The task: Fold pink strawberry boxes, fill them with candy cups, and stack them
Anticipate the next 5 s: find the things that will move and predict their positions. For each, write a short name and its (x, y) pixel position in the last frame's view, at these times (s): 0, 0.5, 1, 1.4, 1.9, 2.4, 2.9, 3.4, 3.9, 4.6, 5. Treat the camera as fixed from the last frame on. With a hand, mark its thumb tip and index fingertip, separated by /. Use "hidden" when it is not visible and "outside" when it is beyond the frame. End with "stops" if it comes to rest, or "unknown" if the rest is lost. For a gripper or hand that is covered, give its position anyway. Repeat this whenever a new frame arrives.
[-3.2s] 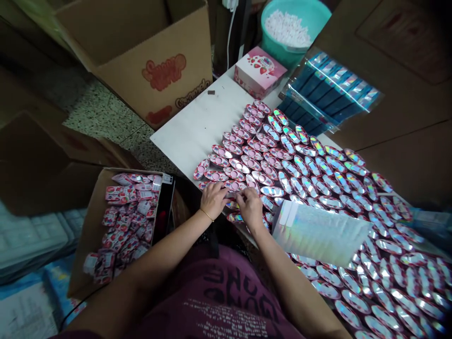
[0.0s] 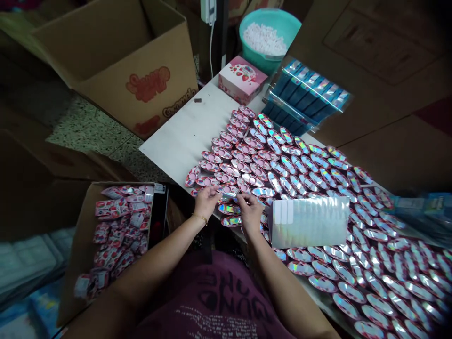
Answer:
holographic sticker strip: hidden hidden hidden hidden (291, 208) (293, 207) (248, 190) (246, 186) stops
left hand: (224, 194)/(221, 189) (220, 189)/(221, 180) (214, 207)/(218, 199) (225, 206)/(227, 195) (288, 204)/(283, 205) (265, 191)/(268, 193) (243, 185)/(239, 187) (245, 174)/(241, 180) (246, 185)/(242, 179) (247, 179)/(242, 181) (242, 177)/(240, 179)
right hand: (241, 195)/(239, 197) (237, 189)/(236, 192) (232, 207)/(226, 198) (254, 210)/(249, 196) (301, 208)/(293, 198) (308, 212)/(304, 216) (255, 198)/(252, 201) (255, 193)/(251, 195) stops

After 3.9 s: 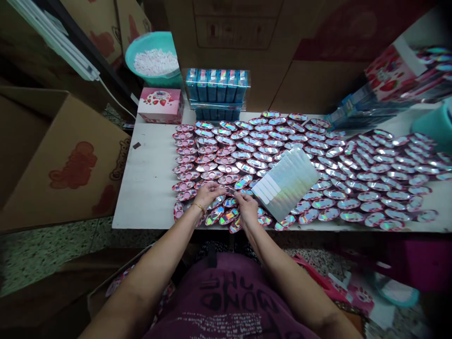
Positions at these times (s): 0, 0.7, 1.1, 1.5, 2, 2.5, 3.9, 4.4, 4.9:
holographic sticker sheet: (286, 185) (286, 185) (286, 185) (286, 185) (290, 181) (295, 181) (297, 178) (294, 184) (293, 187)
holographic sticker strip: hidden hidden hidden hidden hidden (283, 175) (230, 179) hidden hidden
holographic sticker strip: hidden hidden hidden hidden hidden hidden hidden (277, 176) (293, 170)
left hand: (225, 191)/(220, 188) (222, 186)/(221, 190) (219, 185)/(219, 187) (217, 185)/(218, 181) (262, 183)/(257, 176) (263, 178)/(262, 180) (219, 181)/(219, 180) (272, 180)/(271, 182) (268, 179)/(267, 181)
right hand: (236, 193)/(235, 196) (234, 193)/(234, 197) (236, 192)/(234, 195) (238, 199)/(234, 192) (276, 181)/(267, 172) (294, 182)/(291, 183) (240, 172)/(241, 174) (282, 171)/(272, 168) (302, 173)/(299, 175)

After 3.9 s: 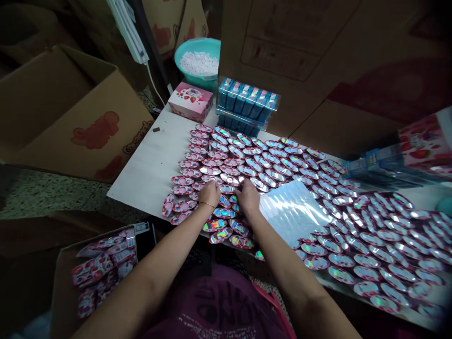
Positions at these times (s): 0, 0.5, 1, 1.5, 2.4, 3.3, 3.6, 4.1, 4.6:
holographic sticker sheet: (293, 213) (288, 218) (287, 220) (289, 218) (289, 218) (295, 225) (290, 231) (296, 222) (296, 222)
holographic sticker strip: hidden (275, 204) (291, 203) (246, 188) (231, 179) hidden hidden hidden hidden
holographic sticker strip: hidden hidden hidden hidden hidden (291, 207) (290, 199) (235, 181) (230, 170)
left hand: (217, 187)/(217, 187) (268, 205)/(267, 207) (264, 203)/(264, 204) (238, 188)/(236, 186) (222, 173)/(226, 168) (270, 206)/(273, 206) (267, 194)/(271, 196) (230, 178)/(227, 185) (225, 166)/(223, 169)
right hand: (239, 186)/(241, 188) (281, 200)/(273, 193) (299, 209)/(295, 210) (254, 186)/(254, 191) (240, 182)/(242, 181) (299, 214)/(295, 214) (304, 201)/(302, 206) (247, 180)/(245, 181) (238, 171)/(238, 173)

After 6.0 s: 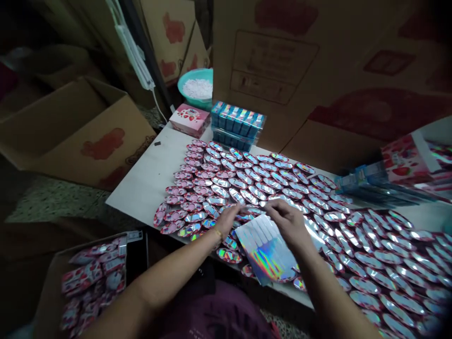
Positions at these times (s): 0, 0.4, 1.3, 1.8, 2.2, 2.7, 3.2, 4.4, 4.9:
holographic sticker sheet: (272, 245) (272, 245) (272, 245) (277, 240) (277, 242) (274, 232) (274, 232) (274, 232) (273, 240)
holographic sticker strip: (256, 208) (217, 187) (224, 172) hidden hidden hidden hidden hidden hidden
holographic sticker strip: hidden hidden hidden hidden (290, 216) (273, 219) (202, 198) (203, 191) hidden
left hand: (240, 206)/(248, 210) (211, 186)/(211, 192) (212, 171)/(213, 169) (267, 218)/(269, 220) (265, 217)/(268, 219) (257, 218)/(259, 213) (197, 199)/(198, 200) (196, 196)/(198, 190) (270, 214)/(274, 214)
right hand: (267, 207)/(266, 212) (225, 183)/(226, 187) (241, 171)/(240, 170) (290, 217)/(280, 207) (294, 225)/(288, 223) (285, 220)/(284, 225) (210, 197)/(212, 202) (217, 198)/(213, 192) (290, 211)/(281, 202)

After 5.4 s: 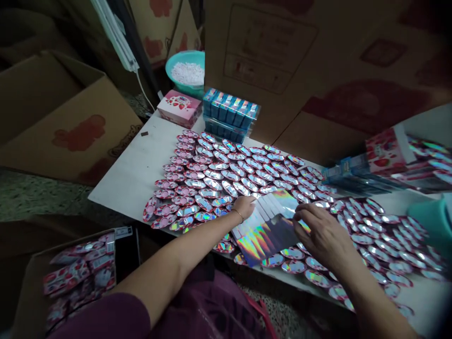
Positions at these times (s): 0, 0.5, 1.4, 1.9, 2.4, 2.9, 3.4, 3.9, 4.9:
holographic sticker sheet: (267, 226) (264, 224) (264, 224) (263, 226) (268, 230) (262, 233) (265, 238) (259, 229) (259, 229)
holographic sticker strip: (287, 217) (210, 204) (183, 192) hidden hidden hidden hidden hidden hidden
holographic sticker strip: hidden hidden hidden hidden (286, 200) (280, 207) (285, 208) (253, 205) (180, 202)
left hand: (253, 204)/(256, 201) (201, 206)/(202, 207) (175, 187)/(172, 181) (254, 209)/(253, 201) (256, 211)/(258, 213) (256, 212)/(258, 213) (255, 213)/(256, 216) (237, 209)/(240, 204) (173, 200)/(172, 203)
right hand: (289, 219)/(288, 220) (215, 200)/(217, 205) (195, 192)/(195, 193) (286, 197)/(277, 190) (287, 204)/(279, 200) (282, 204)/(275, 196) (288, 213)/(282, 209) (267, 207)/(267, 212) (189, 201)/(190, 204)

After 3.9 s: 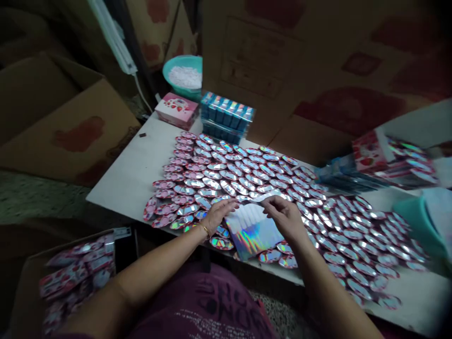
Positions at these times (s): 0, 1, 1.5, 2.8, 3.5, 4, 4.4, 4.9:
holographic sticker strip: (251, 202) (181, 201) hidden hidden hidden hidden hidden hidden
holographic sticker strip: hidden hidden hidden (283, 200) (251, 204) (176, 216) (165, 210) (165, 209)
left hand: (236, 206)/(238, 202) (174, 199)/(173, 202) (245, 202)/(240, 197) (264, 203)/(263, 207) (247, 210)/(245, 204) (167, 217)/(169, 220) (155, 211)/(157, 213) (154, 214)/(159, 209)
right hand: (264, 203)/(264, 208) (189, 200)/(190, 203) (278, 203)/(273, 195) (283, 201)/(280, 196) (264, 209)/(264, 213) (186, 213)/(188, 217) (175, 208)/(177, 211) (174, 215)/(170, 210)

